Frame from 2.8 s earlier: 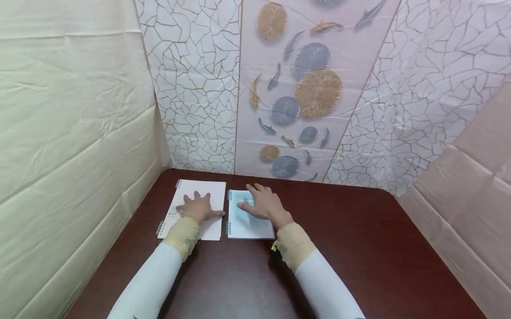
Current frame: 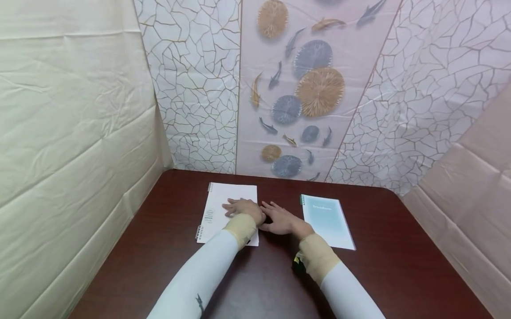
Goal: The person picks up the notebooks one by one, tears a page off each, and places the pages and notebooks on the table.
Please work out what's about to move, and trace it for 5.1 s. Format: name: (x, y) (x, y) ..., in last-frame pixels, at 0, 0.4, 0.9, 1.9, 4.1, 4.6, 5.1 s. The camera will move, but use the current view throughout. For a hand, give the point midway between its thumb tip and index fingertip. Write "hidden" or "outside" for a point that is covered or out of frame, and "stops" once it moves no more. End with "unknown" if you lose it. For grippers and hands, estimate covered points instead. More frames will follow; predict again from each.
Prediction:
pale pink spiral notebook: (230, 213) (230, 213) (230, 213) (232, 210) hidden hidden (205, 213)
left hand: (257, 204) (259, 206) (260, 207) (257, 190) unknown

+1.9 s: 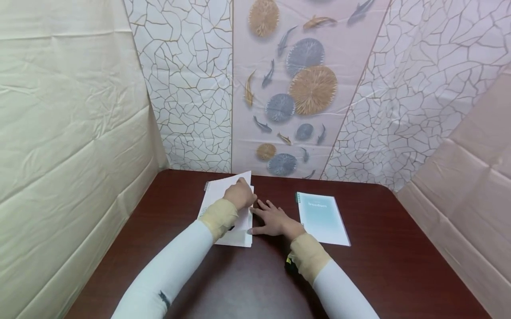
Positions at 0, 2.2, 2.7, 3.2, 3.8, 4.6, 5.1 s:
pale pink spiral notebook: (227, 209) hidden hidden (200, 213) stops

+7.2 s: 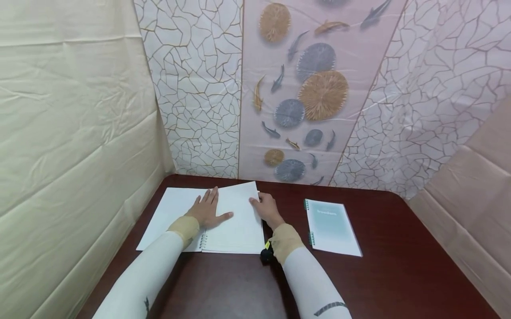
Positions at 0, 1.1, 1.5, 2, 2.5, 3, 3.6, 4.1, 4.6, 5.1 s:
white punched notebook page: (236, 218) (237, 218) (236, 218) (237, 218) (237, 216) (236, 218) (237, 217) (243, 217) (249, 211) (273, 214)
right hand: (255, 197) (256, 196) (255, 196) (257, 196) (259, 198) (259, 214) (262, 219) (267, 218) (275, 211) (297, 213)

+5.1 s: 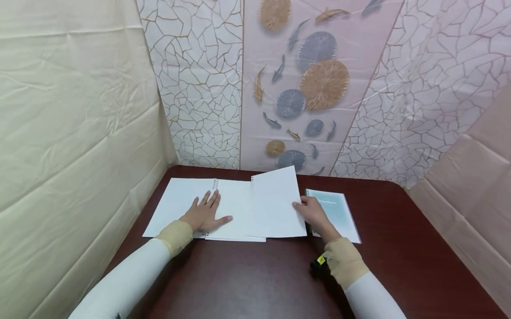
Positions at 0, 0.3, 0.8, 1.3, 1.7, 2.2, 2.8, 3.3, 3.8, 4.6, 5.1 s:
white punched notebook page: (274, 205) (278, 207) (278, 212) (275, 212) (282, 211) stops
right hand: (298, 203) (302, 206) (303, 204) (260, 204) (253, 212) stops

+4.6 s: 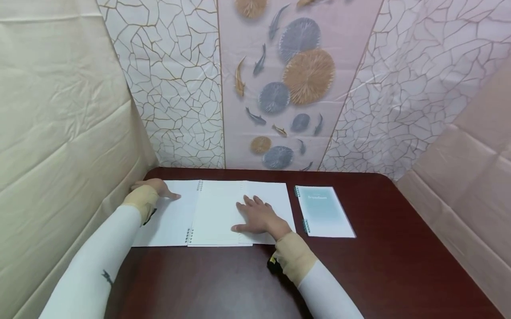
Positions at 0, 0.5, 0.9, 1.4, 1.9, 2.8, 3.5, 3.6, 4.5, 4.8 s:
pale pink spiral notebook: (195, 212) (194, 212) (194, 212) (194, 211) (195, 212) (215, 207) (219, 208) (218, 209) (210, 208) (209, 209)
left hand: (172, 193) (168, 191) (164, 189) (155, 183) (174, 174) (240, 184) (257, 201) (256, 204) (248, 212) (248, 203)

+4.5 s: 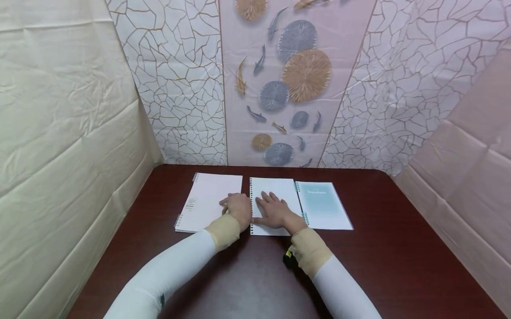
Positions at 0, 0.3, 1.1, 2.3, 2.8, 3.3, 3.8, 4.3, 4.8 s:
teal spiral notebook: (323, 206) (323, 206) (323, 206) (322, 205) (322, 205) (324, 203) (324, 205) (323, 201) (314, 199)
left hand: (249, 207) (250, 198) (264, 173) (329, 224) (329, 226) (330, 224) (330, 226) (331, 215) (316, 178)
right hand: (259, 208) (267, 194) unknown

